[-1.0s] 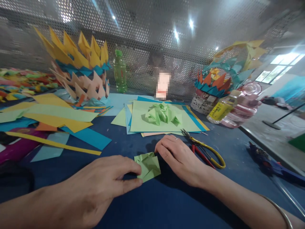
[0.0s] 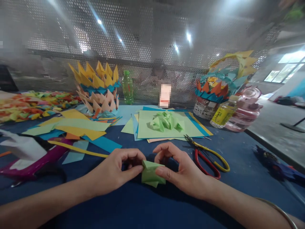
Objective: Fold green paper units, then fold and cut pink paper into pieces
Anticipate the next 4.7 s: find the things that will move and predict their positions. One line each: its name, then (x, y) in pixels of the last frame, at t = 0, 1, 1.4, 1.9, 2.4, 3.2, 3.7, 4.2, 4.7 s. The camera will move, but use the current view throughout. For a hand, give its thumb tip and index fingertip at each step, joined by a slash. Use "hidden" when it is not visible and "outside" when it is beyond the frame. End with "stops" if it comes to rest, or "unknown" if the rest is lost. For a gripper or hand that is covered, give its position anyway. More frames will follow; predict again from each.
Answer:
small folded green paper unit: (152, 173) (152, 178) (150, 170) (150, 169) (149, 169) (150, 165) (149, 163) (147, 168) (148, 170)
left hand: (144, 165)/(144, 169) (139, 172)/(142, 180) (143, 170)/(143, 177) (143, 167)/(140, 169) (140, 166)/(144, 167) (142, 165)/(138, 172) (142, 166)/(144, 163) (141, 167)/(144, 167) (141, 169)/(144, 167)
right hand: (155, 172)/(155, 155) (157, 192)/(156, 179) (154, 180)/(159, 180) (155, 172)/(154, 163) (153, 174)/(155, 165) (154, 170)/(156, 172) (155, 167)/(157, 169) (152, 173)/(153, 171) (154, 173)/(154, 169)

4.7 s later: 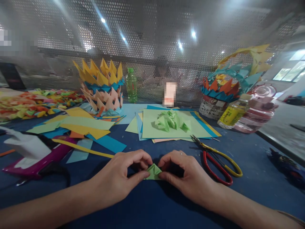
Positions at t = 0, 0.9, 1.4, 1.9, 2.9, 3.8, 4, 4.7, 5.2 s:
small folded green paper unit: (154, 172) (154, 172) (154, 175) (154, 178) (154, 179) (154, 176) (153, 174) (153, 174) (154, 176)
left hand: (147, 171)/(150, 168) (146, 170)/(151, 170) (146, 169)/(151, 171) (148, 172)/(147, 176) (146, 173)/(147, 185) (138, 182)/(152, 186) (142, 192)/(155, 190) (141, 195)/(152, 192) (139, 198)/(154, 192)
right hand: (161, 175)/(161, 171) (164, 168)/(163, 173) (164, 170)/(163, 173) (161, 176)/(161, 176) (165, 175)/(159, 183) (167, 178)/(157, 185) (165, 179)/(159, 185) (166, 182)/(163, 188) (168, 180)/(167, 190)

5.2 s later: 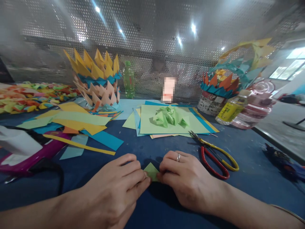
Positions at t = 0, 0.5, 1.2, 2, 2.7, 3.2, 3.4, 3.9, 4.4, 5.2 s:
small folded green paper unit: (152, 172) (152, 173) (150, 175) (187, 131) hidden hidden hidden hidden hidden hidden
yellow-handled pliers: (216, 148) (216, 148) (216, 148) (216, 148) (216, 148) (213, 147) (212, 147) (209, 146) (238, 159) (272, 178)
red-handled pliers: (211, 157) (211, 157) (211, 157) (211, 157) (211, 157) (211, 157) (211, 157) (210, 161) (237, 172) hidden
pile of folded green paper units: (169, 117) (169, 117) (169, 117) (169, 117) (169, 117) (169, 117) (169, 117) (173, 119) (168, 119) (155, 116)
large light green paper sheet: (170, 121) (170, 121) (170, 121) (170, 121) (170, 121) (170, 121) (169, 119) (176, 120) (169, 120) (153, 119)
left hand: (136, 194)/(152, 188) (134, 183)/(144, 190) (138, 165)/(145, 163) (130, 154)/(138, 154) (132, 135)/(136, 133) (146, 114)/(142, 110) (144, 112)/(139, 107) (148, 119)/(145, 111) (143, 121)/(145, 113) (133, 122)/(139, 115)
right hand: (165, 175)/(164, 185) (171, 170)/(166, 181) (163, 162)/(160, 165) (180, 129)/(177, 127) (195, 121)/(191, 123) (182, 128)/(179, 123) (187, 130)/(185, 126) (211, 154)/(205, 148) (241, 167)/(229, 155) (151, 125)/(147, 115)

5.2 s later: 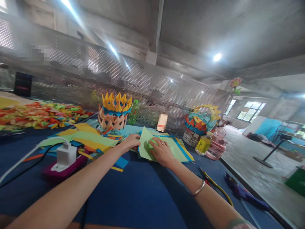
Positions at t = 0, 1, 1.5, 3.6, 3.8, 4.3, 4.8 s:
pile of folded green paper units: (155, 144) (164, 139) (168, 140) (176, 148) stops
large light green paper sheet: (157, 146) (153, 145) (151, 146) (153, 136) stops
blue paper sheets: (182, 151) (138, 150) (131, 149) (143, 146) stops
left hand: (139, 146)/(144, 142) (138, 144)/(139, 144) (131, 144)/(132, 145) unknown
right hand: (151, 150)/(149, 142) (160, 147)/(159, 144) (166, 146)/(164, 145) (156, 149)/(158, 154) stops

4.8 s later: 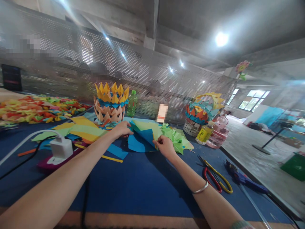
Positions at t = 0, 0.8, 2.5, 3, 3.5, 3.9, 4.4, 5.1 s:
large light green paper sheet: (152, 128) (151, 131) (154, 129) (159, 130) (163, 131) stops
blue paper sheets: (142, 138) (139, 140) (149, 132) (150, 129) (151, 127) stops
left hand: (133, 133)/(130, 127) (133, 134)/(132, 129) (143, 123)/(138, 120) (153, 150)/(152, 144) (152, 145)/(152, 148) (152, 142)/(153, 145) (151, 139)/(152, 141) (152, 138)/(148, 139)

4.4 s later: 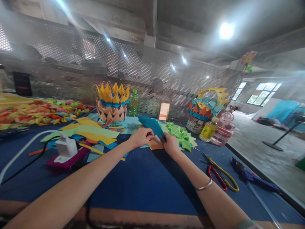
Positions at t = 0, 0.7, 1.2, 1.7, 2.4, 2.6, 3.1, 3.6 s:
blue paper sheets: (152, 126) (152, 125) (151, 125) (154, 130) (149, 124) (149, 124) (149, 124) (148, 121)
pale pink paper sheet: (155, 142) (154, 140) (154, 138) (151, 137) (155, 135) (155, 136) (156, 137) (156, 134)
left hand: (152, 137)/(153, 139) (153, 136)/(150, 137) (152, 133)/(150, 133) (150, 128)/(148, 129) (155, 146)/(156, 148) (153, 142)/(154, 146) (153, 139)/(152, 142) (153, 138)/(156, 125)
right hand: (162, 138)/(161, 138) (161, 138)/(161, 140) (164, 136)/(161, 124) (157, 139)/(159, 143) stops

